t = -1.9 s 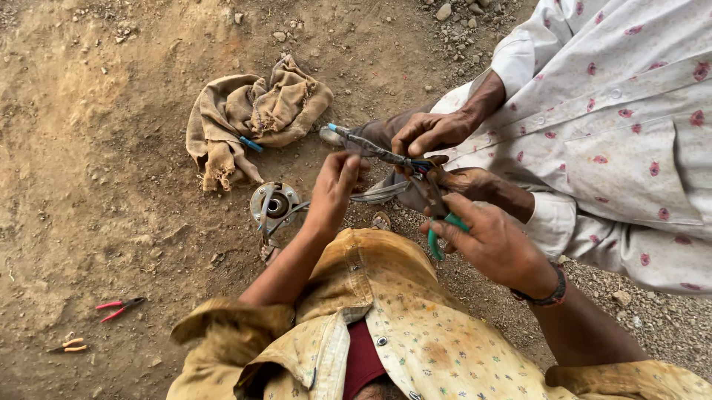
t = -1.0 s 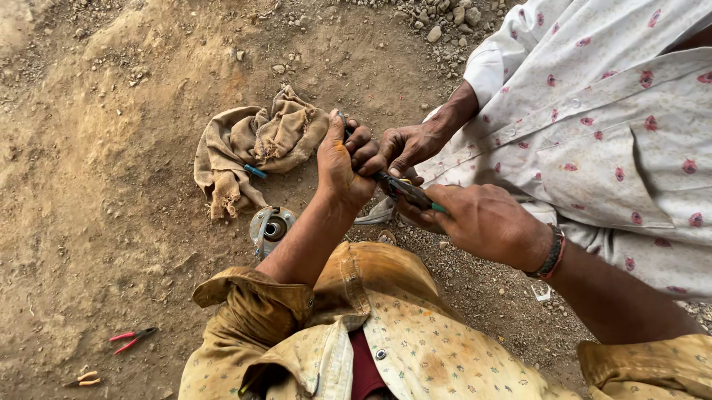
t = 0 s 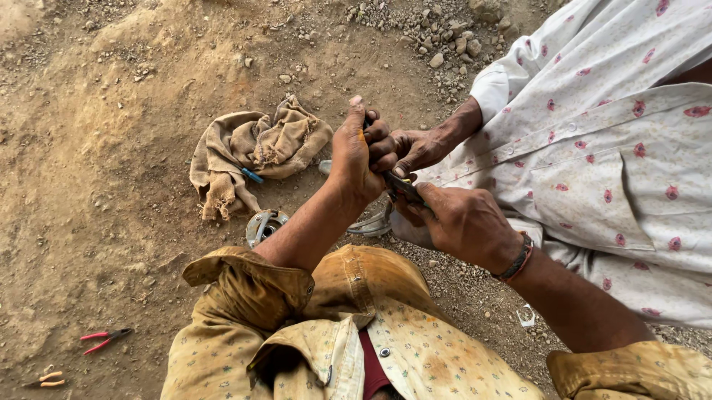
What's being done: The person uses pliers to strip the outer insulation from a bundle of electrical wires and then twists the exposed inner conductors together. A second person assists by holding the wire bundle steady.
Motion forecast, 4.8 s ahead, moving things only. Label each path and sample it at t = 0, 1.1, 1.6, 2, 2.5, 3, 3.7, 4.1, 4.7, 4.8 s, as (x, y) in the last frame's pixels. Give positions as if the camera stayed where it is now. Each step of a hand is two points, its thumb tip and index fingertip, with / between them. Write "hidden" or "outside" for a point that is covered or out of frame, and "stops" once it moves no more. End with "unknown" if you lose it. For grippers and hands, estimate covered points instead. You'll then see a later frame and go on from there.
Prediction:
green-handled pliers: (414, 197) (423, 195) (414, 204) (407, 219) (410, 226) (436, 212) (424, 196) (405, 186) (410, 223) (403, 224)
grey cable with bundle of coloured wires: (384, 169) (389, 162) (391, 161) (397, 180) (403, 183) (395, 190) (389, 207) (385, 196) (379, 186) (378, 185)
left hand: (353, 97)/(369, 116) (364, 75)/(378, 103) (359, 85)/(373, 105) (376, 96)/(389, 115) (383, 101)/(396, 120) (381, 106)/(390, 128) (404, 135)/(403, 152) (376, 128)/(379, 145) (339, 123)/(353, 136) (334, 123)/(350, 136)
right hand: (421, 209)/(421, 197) (420, 204)/(425, 192) (429, 221)/(420, 201) (411, 241)/(396, 221) (413, 237)/(392, 233) (425, 223)/(437, 209) (426, 177)/(441, 167) (423, 165)/(440, 165) (402, 233)/(412, 211) (393, 240)/(399, 225)

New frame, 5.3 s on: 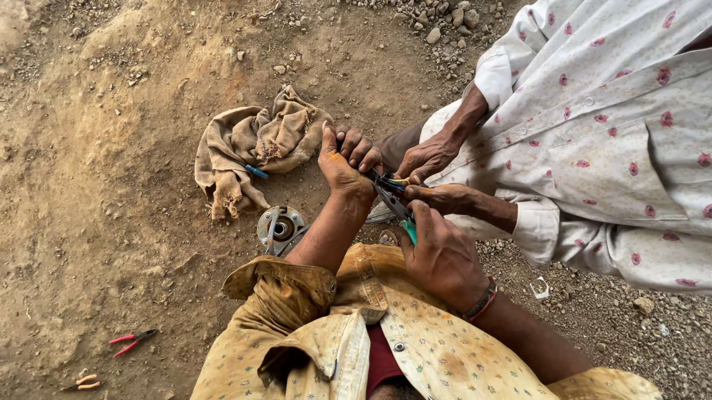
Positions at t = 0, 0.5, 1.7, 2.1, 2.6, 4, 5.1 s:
green-handled pliers: (403, 216) (432, 208) (416, 199) (401, 199) (402, 203) (404, 197) (396, 216)
grey cable with bundle of coloured wires: (377, 177) (379, 181) (385, 173) (382, 168) (386, 164) (377, 160) (375, 182)
left hand: (323, 124)/(339, 135) (329, 124)/(344, 136) (336, 116)/(357, 128) (337, 106)/(356, 121) (334, 108)/(351, 120) (317, 98)/(330, 117) (298, 137)/(311, 175)
right hand: (405, 234)/(415, 207) (435, 225)/(434, 200) (415, 209)/(422, 185) (409, 200)/(404, 189) (405, 210)/(397, 201) (406, 209)/(392, 218) (409, 209)/(395, 236)

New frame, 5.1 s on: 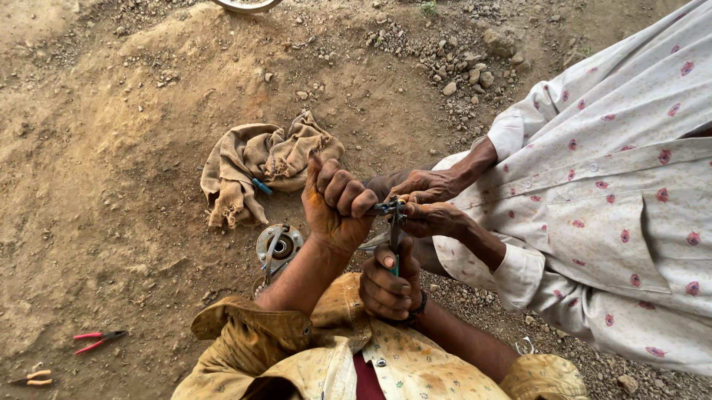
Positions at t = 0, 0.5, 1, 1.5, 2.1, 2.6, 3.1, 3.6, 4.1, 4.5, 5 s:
green-handled pliers: (395, 244) (403, 254) (413, 239) (393, 229) (401, 257) (402, 261) (412, 256) (410, 252) (409, 250) (400, 244) (395, 248)
grey cable with bundle of coloured wires: (379, 208) (378, 221) (382, 229) (381, 252) (370, 224) (373, 229) (366, 226) (364, 227) (367, 229) (366, 232) (362, 232)
left hand: (313, 153)/(319, 191) (368, 136)/(352, 179) (412, 305)/(389, 288) (389, 330)/(386, 311) (291, 170)/(312, 206) (300, 178)/(317, 217) (294, 164)/(309, 197) (298, 160)/(311, 193) (306, 160)/(318, 192) (314, 157)/(324, 186) (314, 156)/(325, 185)
right hand: (409, 239)/(392, 264) (417, 244)/(394, 276) (407, 257)/(390, 245) (408, 251)/(412, 212) (414, 253)/(395, 266) (419, 253)/(394, 265) (410, 271)/(411, 255) (419, 263)/(411, 236) (416, 264)/(410, 244) (399, 259)/(407, 243) (396, 259)/(396, 253)

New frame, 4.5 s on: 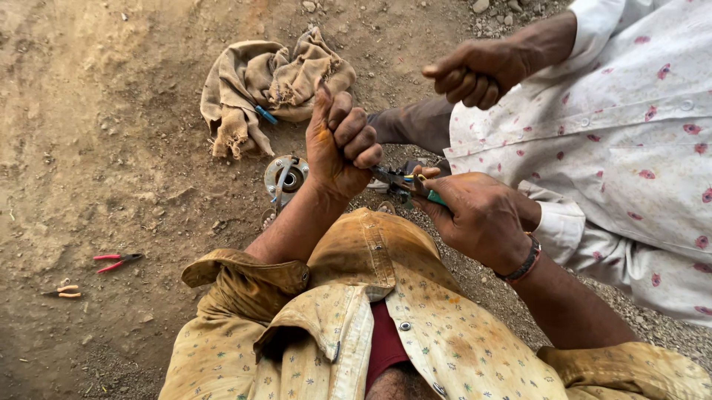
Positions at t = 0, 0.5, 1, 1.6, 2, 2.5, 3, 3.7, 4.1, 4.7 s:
green-handled pliers: (418, 189) (412, 192) (408, 192) (417, 198) (422, 201) (413, 185) (405, 159) (425, 196) (425, 181) (430, 171)
grey cable with bundle of coloured wires: (380, 174) (375, 175) (386, 160) (403, 169) (403, 169) (412, 161) (417, 148) (392, 149) (393, 148) (395, 157)
left hand: (319, 87)/(331, 123) (319, 85)/(333, 121) (318, 72)/(333, 116) (349, 71)/(361, 120) (348, 75)/(362, 118) (334, 80)/(357, 120) (339, 101)/(352, 131) (312, 104)/(334, 134) (312, 102)/(331, 133) (316, 107)/(338, 135)
right hand: (416, 205)/(426, 187) (413, 205)/(413, 197) (403, 206)/(410, 182) (404, 219)/(400, 186) (409, 217)/(405, 216) (396, 192)/(399, 198) (379, 133)/(380, 148) (420, 206)/(423, 186) (426, 197)/(422, 176) (443, 186)/(428, 159)

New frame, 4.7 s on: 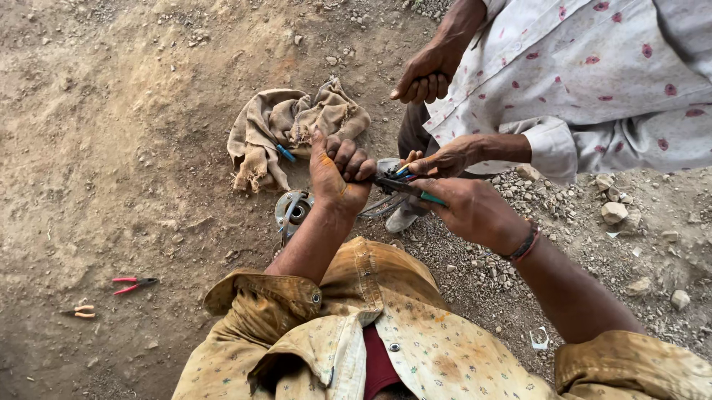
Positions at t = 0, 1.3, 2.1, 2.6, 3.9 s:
green-handled pliers: (414, 191) (427, 190) (436, 190) (398, 218) (364, 184)
grey cable with bundle of coloured wires: (382, 177) (391, 179) (373, 167) (431, 133) (431, 133)
left hand: (312, 130)/(330, 154) (334, 114)/(349, 143) (307, 121)/(321, 143) (344, 212)/(354, 218) (333, 281)/(344, 288)
right hand: (427, 206)/(412, 180) (440, 209)/(425, 181) (433, 209)/(429, 188) (392, 219)/(391, 219) (366, 174)/(356, 183)

